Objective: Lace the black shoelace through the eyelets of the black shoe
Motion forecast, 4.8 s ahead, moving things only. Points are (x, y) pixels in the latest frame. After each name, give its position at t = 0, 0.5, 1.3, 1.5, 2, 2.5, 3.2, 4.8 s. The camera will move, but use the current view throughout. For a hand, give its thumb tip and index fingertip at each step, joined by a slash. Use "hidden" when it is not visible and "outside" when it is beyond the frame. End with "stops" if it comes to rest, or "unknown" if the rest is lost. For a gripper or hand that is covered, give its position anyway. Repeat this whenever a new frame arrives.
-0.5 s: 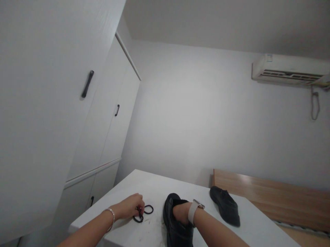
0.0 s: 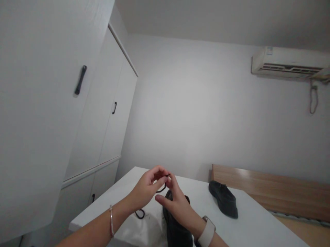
black shoelace: (161, 190) (174, 192) (193, 208) (186, 187) (183, 192) (182, 190) (175, 185) (174, 184)
left hand: (167, 178)/(166, 177) (118, 161)/(117, 160) (170, 176)/(168, 178) (180, 188)/(179, 190) (174, 178)/(172, 180) (169, 187)/(166, 191) (165, 196)/(166, 196) (168, 197)/(170, 193)
right hand: (155, 197)/(162, 174) (247, 202)/(240, 201) (202, 176)/(201, 180) (193, 176)/(192, 179) (186, 180)/(185, 185) (188, 187)/(190, 192) (187, 190)/(187, 196) unknown

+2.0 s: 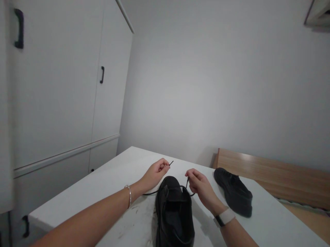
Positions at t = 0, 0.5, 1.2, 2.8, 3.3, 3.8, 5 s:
black shoelace: (183, 187) (182, 184) (173, 174) (172, 174) (173, 174) (145, 199) (150, 198)
left hand: (172, 167)/(169, 170) (163, 179)/(160, 182) (158, 188)/(159, 188) (162, 190)/(166, 185) (173, 181)/(163, 187) (165, 188)/(164, 186) (159, 197)/(166, 187)
right hand: (189, 172)/(187, 177) (191, 181)/(193, 186) (188, 183)/(188, 190) unknown

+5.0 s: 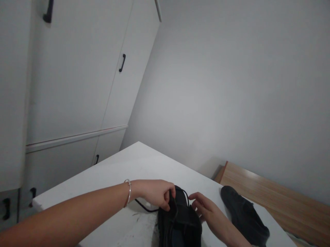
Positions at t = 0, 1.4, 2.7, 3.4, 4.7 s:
black shoelace: (155, 210) (179, 191) (207, 180) (211, 175) (199, 191)
left hand: (166, 213)/(174, 201) (199, 179)/(196, 180) (192, 178)/(186, 194) (198, 232)/(194, 211) (202, 129)/(203, 136)
right hand: (193, 200)/(188, 202) (198, 178)/(197, 175) (250, 133)/(253, 131) (264, 107)/(278, 106) (291, 140)/(300, 143)

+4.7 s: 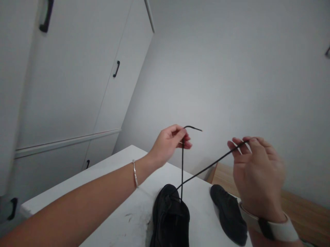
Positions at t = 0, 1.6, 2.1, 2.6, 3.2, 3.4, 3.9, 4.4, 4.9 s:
black shoelace: (183, 183) (177, 197) (177, 196) (179, 196) (181, 199) (181, 197) (184, 201) (184, 199) (195, 185)
left hand: (186, 131)/(187, 137) (161, 198)/(164, 199) (165, 198)/(168, 198) (176, 203)/(171, 204) (173, 201)/(174, 195) (176, 194)/(174, 191) (171, 211)/(173, 204) unknown

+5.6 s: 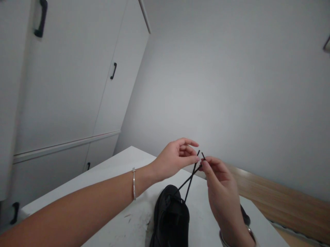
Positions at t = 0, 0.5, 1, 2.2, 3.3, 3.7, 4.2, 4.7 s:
black shoelace: (188, 184) (177, 198) (178, 201) (181, 205) (184, 194) (182, 194) (176, 205) (178, 206)
left hand: (201, 159)/(199, 151) (150, 152)/(149, 154) (160, 196)/(162, 200) (171, 209)/(171, 210) (196, 179)/(196, 178) (184, 174)/(184, 171) (158, 201)/(162, 206) (165, 205)/(168, 208)
right hand: (204, 162)/(203, 160) (233, 192)/(231, 190) (192, 207)/(191, 213) (190, 212)/(178, 210) (194, 176)/(193, 174) (197, 183)/(197, 181) (192, 214)/(192, 220) (190, 213)/(191, 219)

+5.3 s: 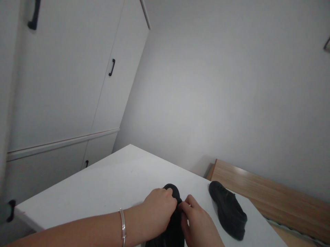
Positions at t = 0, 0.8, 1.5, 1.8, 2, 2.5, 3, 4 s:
left hand: (168, 214)/(170, 212) (189, 199)/(185, 199) (178, 215)/(176, 214) (180, 210)/(171, 209) (180, 209)/(171, 210) (177, 211)/(168, 212) (176, 211)/(167, 215) (176, 209)/(170, 213)
right hand: (187, 214)/(177, 214) (186, 188)/(184, 189) (179, 204)/(176, 211) (176, 199)/(173, 204) (176, 202)/(172, 203) (177, 203)/(176, 203) (177, 205)/(177, 206) (176, 207)/(179, 209)

